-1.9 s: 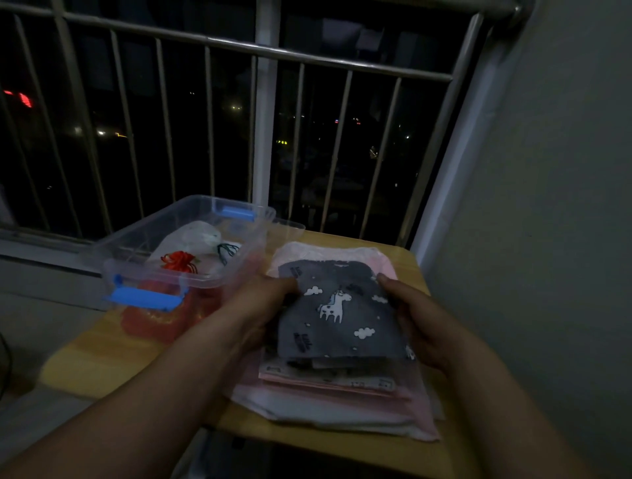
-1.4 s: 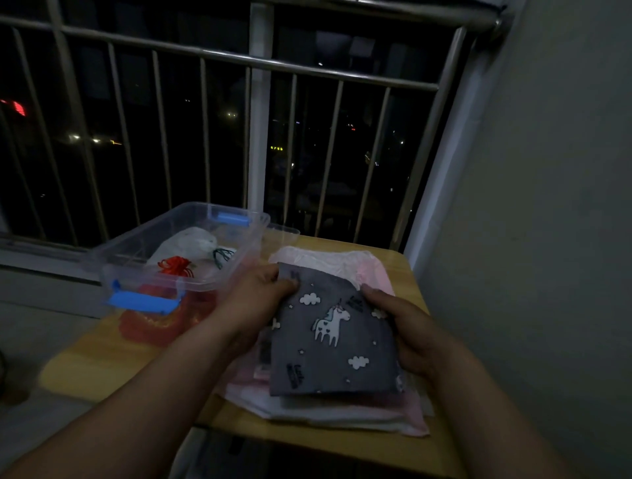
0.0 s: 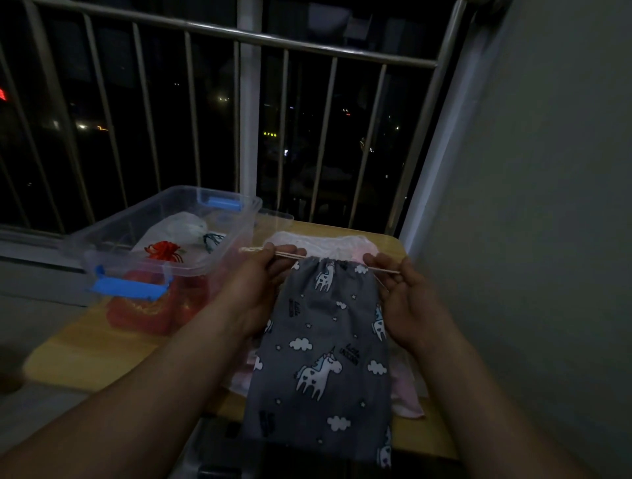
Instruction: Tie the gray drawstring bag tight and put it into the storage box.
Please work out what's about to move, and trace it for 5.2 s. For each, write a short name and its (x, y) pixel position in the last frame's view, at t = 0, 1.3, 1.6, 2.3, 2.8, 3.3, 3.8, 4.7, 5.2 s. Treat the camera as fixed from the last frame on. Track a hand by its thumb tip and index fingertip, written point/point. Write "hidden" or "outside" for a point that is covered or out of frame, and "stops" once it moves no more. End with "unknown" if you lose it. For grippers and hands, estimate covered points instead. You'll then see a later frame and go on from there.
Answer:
gray unicorn-print drawstring bag: (323, 363) (336, 381) (335, 378) (330, 393) (330, 397) (328, 398) (328, 403) (315, 392) (315, 389)
left hand: (273, 248)/(296, 252) (334, 260)/(344, 271) (313, 248)/(329, 265) (316, 251)/(330, 264) (323, 256)/(329, 276) (303, 238)/(318, 246) (313, 239)/(325, 244) (335, 277)/(337, 273) (327, 276)/(322, 292)
right hand: (404, 258)/(374, 262) (333, 284)/(328, 289) (338, 275)/(331, 277) (325, 286)/(318, 288) (324, 289)/(314, 290) (324, 288)/(319, 289) (320, 293)/(321, 306) (336, 284)/(325, 290) (332, 280)/(333, 288)

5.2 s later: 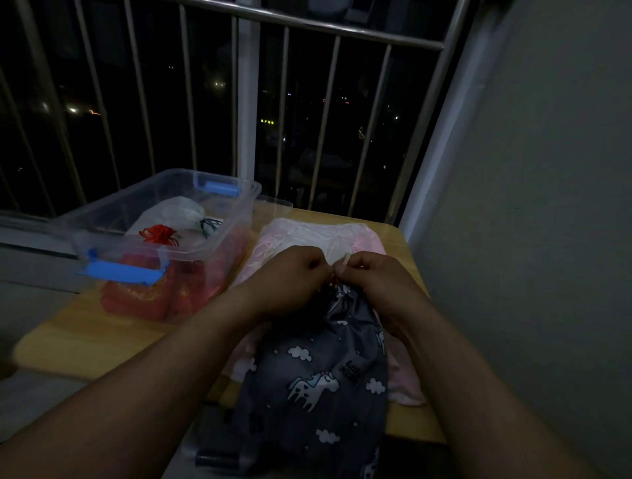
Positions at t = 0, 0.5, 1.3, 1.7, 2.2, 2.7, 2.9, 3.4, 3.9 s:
gray unicorn-print drawstring bag: (316, 377) (318, 380) (337, 388) (334, 383) (343, 383) (351, 369) (336, 367) (325, 326) (335, 311)
left hand: (330, 264)/(324, 280) (341, 276)/(340, 275) (338, 271)/(332, 281) (337, 261)/(333, 278) (339, 260)/(324, 279) (326, 270)/(316, 281) (315, 262)/(302, 270) (314, 250)/(313, 260) (306, 251)/(327, 269)
right hand: (335, 268)/(335, 276) (340, 271)/(335, 271) (334, 267)/(328, 272) (337, 257)/(330, 257) (342, 263)/(335, 268) (348, 249)/(345, 264) (341, 252)/(337, 267) (345, 277)/(340, 284) (385, 271)/(378, 268)

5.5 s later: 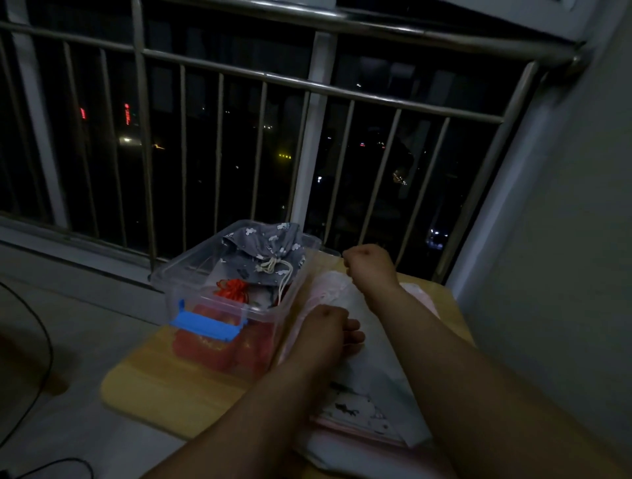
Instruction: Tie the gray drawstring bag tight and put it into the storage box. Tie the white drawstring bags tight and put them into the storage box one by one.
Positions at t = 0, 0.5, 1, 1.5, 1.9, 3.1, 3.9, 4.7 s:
gray unicorn-print drawstring bag: (261, 253) (261, 267) (258, 273) stops
white drawstring bag with white card: (373, 380) (373, 380) (373, 380) (392, 380) (417, 401) (400, 419) (403, 469) (412, 464)
right hand: (349, 256)/(346, 268) (254, 266)/(246, 261) (361, 249)/(344, 252) (385, 343)/(402, 357) (423, 354)/(423, 358) (435, 333)/(430, 341) (431, 350)/(450, 358) (390, 359)/(381, 359)

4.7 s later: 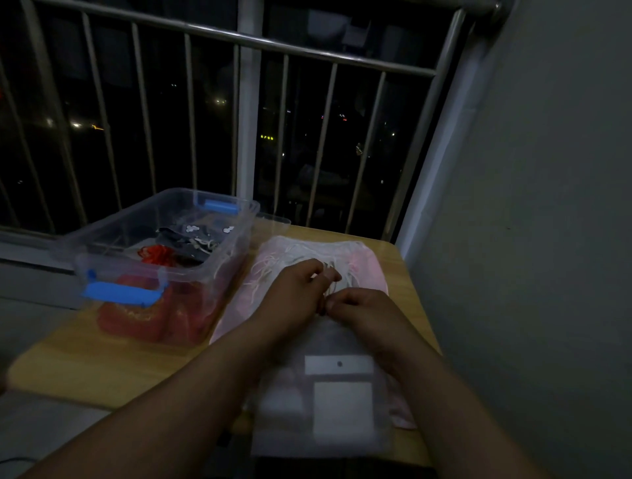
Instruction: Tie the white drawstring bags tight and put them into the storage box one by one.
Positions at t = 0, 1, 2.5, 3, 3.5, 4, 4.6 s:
white drawstring bag with white card: (322, 387) (305, 403) (314, 388) (311, 392) (303, 390) (301, 389) (307, 395)
left hand: (330, 266)/(339, 278) (313, 240)/(332, 254) (318, 301)/(316, 309) (325, 293)/(317, 297) (323, 299)/(319, 315) (332, 306)/(327, 303) (326, 306)/(313, 308)
right hand: (327, 308)/(318, 309) (312, 306)/(310, 325) (326, 304)/(323, 303) (327, 302)/(323, 304) (327, 306)/(323, 303) (330, 298)/(326, 301) (326, 297)/(323, 301)

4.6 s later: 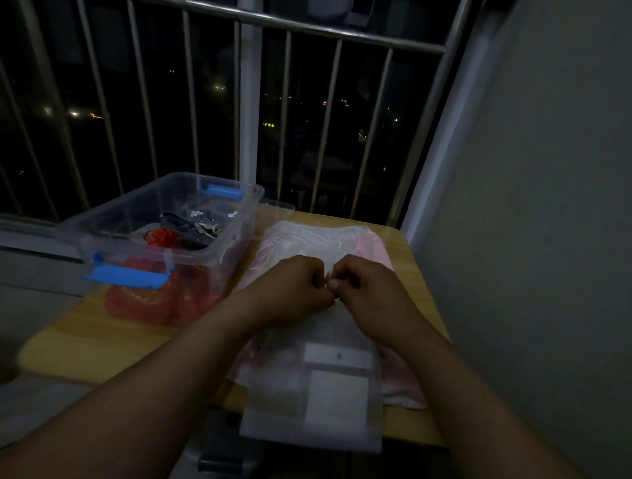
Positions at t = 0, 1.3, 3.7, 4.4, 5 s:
white drawstring bag with white card: (315, 375) (329, 349) (162, 249) (173, 247) (173, 247)
left hand: (332, 289)/(319, 291) (318, 266)/(310, 277) unknown
right hand: (332, 280)/(329, 284) (353, 269)/(345, 271) (147, 185)/(158, 202) (348, 281)/(353, 296) (338, 296)/(348, 281)

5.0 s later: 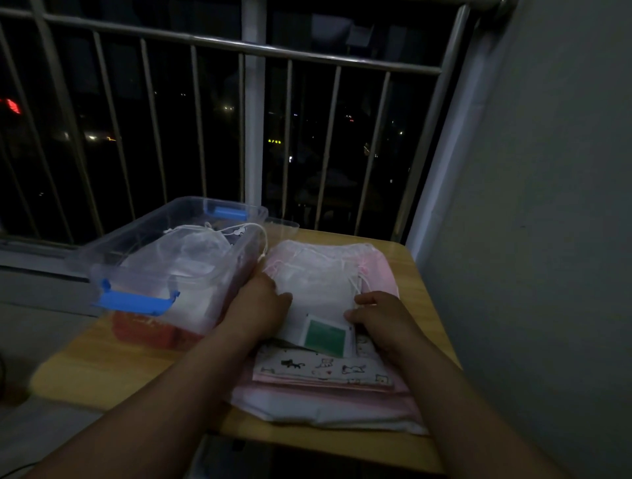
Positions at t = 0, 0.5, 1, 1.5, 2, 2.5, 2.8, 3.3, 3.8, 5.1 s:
white drawstring bag with green packet: (318, 312) (322, 293) (332, 340) (328, 368) (331, 359) (336, 387) (357, 383) (336, 397) (329, 405) (327, 390)
left hand: (290, 293)/(278, 278) (293, 277)/(286, 288) (321, 304)/(316, 304) (318, 271)/(332, 275) (291, 267)/(301, 275) (300, 267)/(294, 274) (345, 289)/(356, 304) (333, 268)/(343, 282) (309, 245)/(330, 256) (329, 305)/(329, 316)
right hand: (342, 317)/(351, 301) (352, 299)/(344, 293) (361, 295)/(349, 299) (368, 285)/(351, 288) (387, 283)/(381, 295) (388, 284)/(404, 303) (374, 254)/(353, 267) (331, 306)/(322, 312) (320, 312)/(316, 325) (335, 298)/(332, 303)

